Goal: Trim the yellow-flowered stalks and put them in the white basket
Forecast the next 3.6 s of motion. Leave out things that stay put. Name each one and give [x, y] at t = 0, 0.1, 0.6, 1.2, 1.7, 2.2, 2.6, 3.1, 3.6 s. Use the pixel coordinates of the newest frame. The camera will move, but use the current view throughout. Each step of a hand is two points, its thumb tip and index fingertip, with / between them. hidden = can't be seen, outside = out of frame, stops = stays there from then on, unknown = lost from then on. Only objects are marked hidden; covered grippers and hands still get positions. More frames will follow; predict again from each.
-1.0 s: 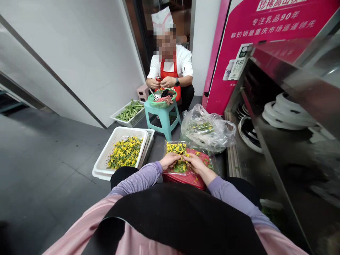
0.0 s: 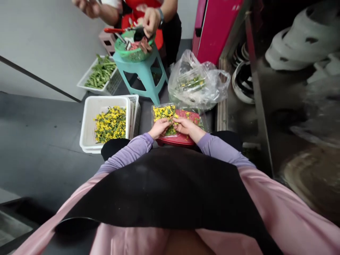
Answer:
small bunch of yellow-flowered stalks: [175, 118] [175, 118] [178, 117] [178, 117] [177, 117] [175, 121] [173, 124] [172, 125] [185, 119]
left hand: [174, 123]/[168, 126] [174, 122]/[169, 125] [169, 119]/[163, 123] [179, 122]/[174, 125] [175, 124]/[171, 126] [170, 120]/[171, 120] [172, 122]/[171, 122] [169, 125]/[166, 127] [165, 132]/[169, 130]
right hand: [170, 121]/[172, 119] [171, 121]/[172, 119] [171, 118]/[173, 118] [173, 116]/[175, 117] [174, 118]/[176, 119] [170, 123]/[172, 122] [171, 127]/[168, 126] [173, 129]/[170, 130] [180, 115]/[183, 116]

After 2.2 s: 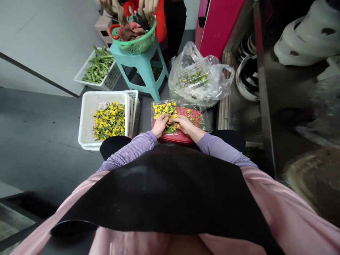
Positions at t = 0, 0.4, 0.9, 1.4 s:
small bunch of yellow-flowered stalks: [174, 118] [172, 120] [171, 122] [185, 116]
left hand: [169, 117]/[170, 117] [171, 119]/[170, 119] [169, 122]/[165, 124] [164, 129]/[169, 127]
right hand: [170, 120]/[172, 119] [170, 124]/[168, 123] [172, 126]/[170, 127] [180, 112]/[184, 113]

